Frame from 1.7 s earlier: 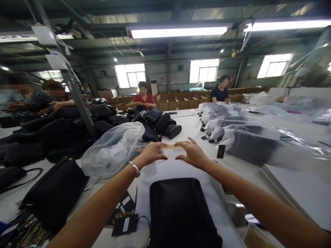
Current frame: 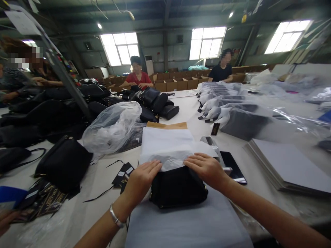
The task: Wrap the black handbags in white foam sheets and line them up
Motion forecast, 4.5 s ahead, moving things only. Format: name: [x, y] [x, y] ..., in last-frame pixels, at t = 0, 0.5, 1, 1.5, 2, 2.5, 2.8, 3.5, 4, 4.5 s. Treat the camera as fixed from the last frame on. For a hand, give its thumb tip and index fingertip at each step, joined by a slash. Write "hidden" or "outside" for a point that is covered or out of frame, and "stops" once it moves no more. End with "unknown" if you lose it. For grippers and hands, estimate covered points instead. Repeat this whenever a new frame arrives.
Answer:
black handbag: [178, 185] [177, 189] [181, 182] [181, 183] [178, 181] [177, 179] [177, 182] [177, 179] stops
white foam sheet: [175, 162] [176, 172] [178, 179] [179, 196] [180, 207] [180, 201] [181, 211] stops
left hand: [151, 171]/[162, 165] [152, 194]/[161, 187] [179, 202]/[181, 184] [179, 204]/[182, 187] [183, 214]/[178, 202] [181, 204]/[175, 208] [186, 215]/[181, 198] [186, 217]/[184, 213] [183, 214]/[184, 210] [183, 214]/[179, 210]
right hand: [191, 165]/[183, 164] [195, 190]/[186, 187] [208, 220]/[199, 212] [207, 244]/[207, 246] [201, 203]/[201, 206] [202, 218]/[193, 210] [207, 212]/[203, 216] [200, 213]/[198, 216] [194, 206]/[193, 200] [193, 212]/[186, 202]

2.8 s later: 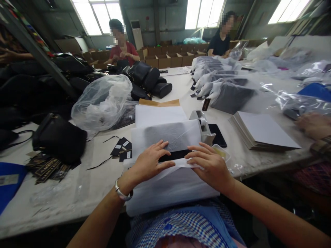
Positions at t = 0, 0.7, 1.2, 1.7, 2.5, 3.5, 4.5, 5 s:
white foam sheet: [171, 164] [172, 164] [171, 163] [171, 164] [170, 170] [171, 171] [168, 142] [168, 143]
left hand: [175, 165]/[171, 157] [175, 167]/[174, 166] [173, 166]/[174, 165] [173, 167]/[170, 165] [173, 167]/[168, 169] [173, 169]/[175, 157] [158, 141]/[156, 145] [153, 138]/[151, 140]
right hand: [191, 162]/[188, 164] [186, 163]/[185, 166] [182, 160]/[181, 156] [181, 163]/[175, 156] [186, 182]/[181, 176] [190, 177]/[184, 176] [176, 134]/[179, 136] [175, 134]/[181, 135]

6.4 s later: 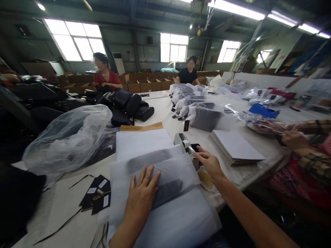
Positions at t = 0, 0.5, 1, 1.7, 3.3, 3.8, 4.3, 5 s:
clear tape strip: hidden [199, 166] [203, 162] [163, 162] hidden hidden hidden hidden
right hand: [194, 153]/[193, 155] [199, 165]/[197, 169] [206, 162]/[204, 164] [162, 163]/[167, 157] [189, 146]/[189, 145] [195, 153]/[192, 155] [202, 158]/[200, 159] [206, 161]/[204, 163]

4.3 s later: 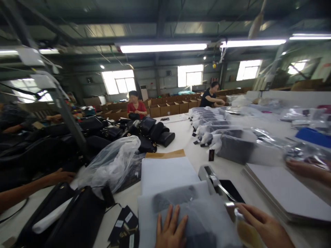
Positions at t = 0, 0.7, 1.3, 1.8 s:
clear tape strip: [235, 206] [242, 213] [183, 215] [163, 206]
right hand: [238, 205]/[236, 205] [244, 211]/[242, 212] [186, 216]/[189, 216] [167, 211]/[167, 203]

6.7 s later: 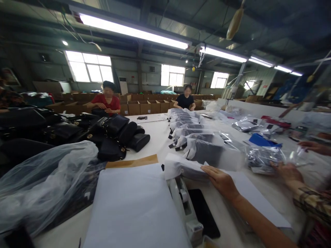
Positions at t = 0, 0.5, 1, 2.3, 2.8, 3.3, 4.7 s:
black handbag: [189, 170] [198, 168] [185, 189] outside outside outside outside
white foam sheet: [186, 169] [198, 166] [189, 182] outside outside outside outside
right hand: [209, 173]/[201, 168] [215, 180]/[207, 174] [215, 200]/[200, 197] unknown

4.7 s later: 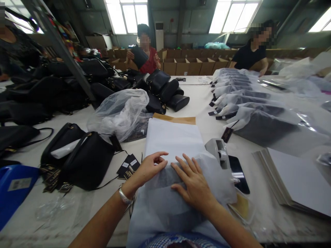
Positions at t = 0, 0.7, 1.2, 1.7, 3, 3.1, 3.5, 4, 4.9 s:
black handbag: [181, 193] [186, 193] [187, 195] [190, 191] [167, 168] [168, 170] [174, 180] [184, 197] [182, 187]
white foam sheet: [184, 192] [186, 192] [190, 195] [192, 190] [173, 167] [173, 168] [178, 179] [186, 196] [185, 187]
left hand: [169, 161]/[169, 155] [170, 174]/[172, 165] [170, 174]/[168, 165] [170, 174]/[168, 165] [168, 173]/[170, 164] unknown
right hand: [172, 185]/[172, 165] [191, 174]/[190, 162] [248, 182]/[245, 182] [235, 171]/[230, 173] unknown

